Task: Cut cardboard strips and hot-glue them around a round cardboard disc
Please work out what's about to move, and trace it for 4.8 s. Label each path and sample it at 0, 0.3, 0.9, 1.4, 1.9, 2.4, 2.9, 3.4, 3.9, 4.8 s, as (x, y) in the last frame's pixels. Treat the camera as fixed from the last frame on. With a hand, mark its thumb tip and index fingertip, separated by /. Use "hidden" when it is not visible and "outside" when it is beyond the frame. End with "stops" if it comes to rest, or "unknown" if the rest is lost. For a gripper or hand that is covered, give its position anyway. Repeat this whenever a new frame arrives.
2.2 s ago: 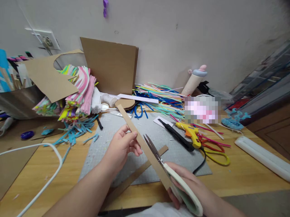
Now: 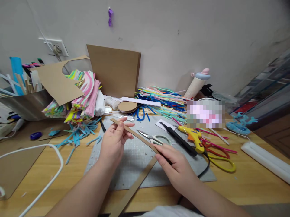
long brown cardboard strip: (140, 138) (145, 135) (167, 132) (157, 138) (158, 133) (164, 141) stops
long brown cardboard strip: (136, 186) (136, 186) (136, 186) (153, 160) (127, 156) (178, 147) (273, 143) (250, 148) (181, 142) (190, 155)
round layered cardboard disc: (128, 107) (128, 107) (128, 107) (128, 107) (128, 107) (128, 107) (131, 105) (130, 102) (136, 123) (127, 160)
black utility knife: (179, 139) (179, 139) (179, 139) (179, 139) (179, 139) (179, 139) (179, 139) (179, 139) (173, 132) (160, 162)
left hand: (126, 120)/(126, 119) (149, 136)/(146, 139) (135, 130)/(137, 147) (146, 169)/(146, 167) (126, 162)/(125, 161) (169, 154)/(170, 150) (133, 104)/(130, 100) (130, 102)/(128, 97) (127, 119)/(127, 112) (121, 162)/(124, 150)
right hand: (156, 154)/(148, 145) (156, 153)/(152, 140) (165, 132)/(163, 139) (161, 146)/(160, 143) (160, 140)/(160, 134) (175, 140)/(161, 130) outside/(277, 107) (233, 117)/(221, 116) (181, 150)/(177, 143) (166, 130)/(165, 129)

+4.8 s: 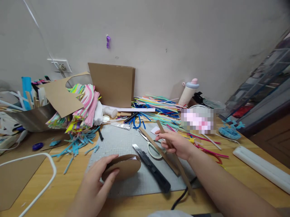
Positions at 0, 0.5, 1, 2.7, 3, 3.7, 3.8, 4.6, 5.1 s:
long brown cardboard strip: (177, 160) (172, 185) (166, 178) hidden hidden (168, 167) (167, 166) (165, 167) (155, 166)
round layered cardboard disc: (121, 168) (109, 168) (106, 169) (135, 161) (134, 163) (135, 175) (136, 175) (139, 178) (136, 175)
black utility knife: (152, 169) (146, 166) (145, 166) (133, 139) stops
left hand: (116, 169)/(118, 157) (102, 169)/(99, 160) (98, 170)/(94, 161) (131, 162)/(133, 152) (129, 162)/(128, 152) (138, 176)/(141, 168) (141, 177)/(142, 170) (147, 178)/(143, 172) (136, 174)/(136, 170)
right hand: (158, 138)/(157, 136) (154, 186)/(145, 168) (151, 177)/(148, 178) unknown

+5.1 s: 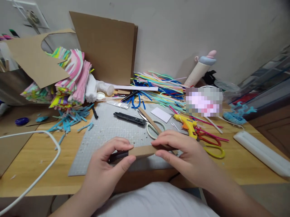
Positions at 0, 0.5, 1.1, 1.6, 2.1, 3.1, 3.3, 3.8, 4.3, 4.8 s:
long brown cardboard strip: (156, 149) (147, 149) (144, 147) (143, 147) (147, 144) (171, 130) stops
yellow hot glue gun: (187, 124) (187, 124) (187, 124) (187, 124) (187, 124) (201, 114) (208, 112) (209, 119) (241, 131) (195, 149)
magenta pipe cleaner: hidden hidden hidden hidden hidden (204, 130) (200, 129) (192, 126) (181, 123) (177, 123)
left hand: (132, 155)/(132, 152) (124, 153)/(124, 151) (123, 152)/(122, 149) (123, 150)/(121, 148) (124, 152)/(125, 146) (131, 158)/(134, 151) (131, 158)/(134, 152) (132, 158)/(134, 151) (133, 156)/(139, 149) (134, 160)/(132, 156)
right hand: (157, 152)/(152, 148) (152, 149)/(145, 144) (149, 149)/(143, 145) (147, 150)/(142, 145) (161, 145)/(150, 140) (195, 122)/(201, 118) (203, 114)/(199, 120) (211, 112)/(205, 121) (235, 144)/(219, 137) (184, 161)/(176, 153)

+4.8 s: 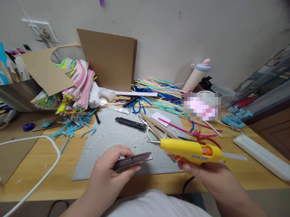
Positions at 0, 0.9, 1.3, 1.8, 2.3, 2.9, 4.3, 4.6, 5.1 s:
round layered cardboard disc: (132, 162) (136, 167) (136, 166) (135, 165) (134, 165) (133, 164) (137, 165) (136, 165) (135, 164)
yellow hot glue gun: (193, 151) (187, 162) (188, 162) (187, 159) (187, 158) (185, 156) (189, 172) (189, 172) (189, 168)
left hand: (136, 164)/(134, 159) (141, 170)/(141, 165) (140, 168)/(140, 163) (136, 166)/(137, 162) (135, 166)/(135, 162) (134, 165)/(134, 161) (139, 167)/(139, 163) (139, 168)/(139, 163) (136, 166)/(136, 163)
right hand: (182, 163)/(176, 156) (180, 164)/(176, 160) (181, 162)/(176, 159) (180, 159)/(178, 155) (179, 158)/(182, 165) (177, 156)/(178, 163) (184, 179)/(176, 171) (184, 177)/(177, 171) (182, 173)/(178, 169)

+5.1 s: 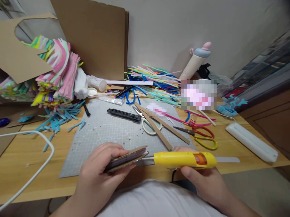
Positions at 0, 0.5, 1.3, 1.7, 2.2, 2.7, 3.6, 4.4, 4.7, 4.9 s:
round layered cardboard disc: (127, 159) (124, 158) (125, 158) (124, 158) (125, 158) (123, 156) (121, 154) stops
yellow hot glue gun: (185, 160) (184, 155) (185, 160) (181, 159) (181, 157) (183, 154) (179, 150) (178, 149) (175, 149) (185, 138)
left hand: (128, 161)/(128, 158) (127, 158)/(126, 154) (127, 158)/(127, 154) (127, 158)/(127, 155) (127, 158)/(126, 154) (126, 157)/(124, 153) (125, 155)/(121, 153) stops
right hand: (178, 165)/(173, 161) (177, 159)/(175, 156) (180, 166)/(173, 166) (176, 166)/(170, 163) (176, 163)/(171, 157) (178, 158)/(172, 152) (173, 152)/(168, 150) (171, 150)/(166, 149) (171, 151)/(169, 151) (183, 140)/(178, 144)

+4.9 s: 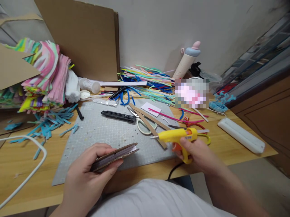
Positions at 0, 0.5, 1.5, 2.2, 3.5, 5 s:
long brown cardboard strip: (160, 124) (160, 124) (171, 121) (147, 159) (155, 167) (152, 166)
round layered cardboard disc: (115, 157) (82, 158) (98, 173) (105, 181) (112, 185) (110, 185)
yellow hot glue gun: (179, 136) (143, 138) (140, 139) stops
left hand: (118, 157)/(114, 154) (81, 160)/(79, 155) (101, 173)/(100, 167) (109, 183)/(109, 176) (114, 188)/(116, 182) (114, 185)/(113, 180)
right hand: (176, 139)/(172, 143) (155, 151)/(147, 138) (172, 142)/(162, 128) (157, 161)/(139, 156) (155, 174)/(134, 179) (154, 170)/(129, 172)

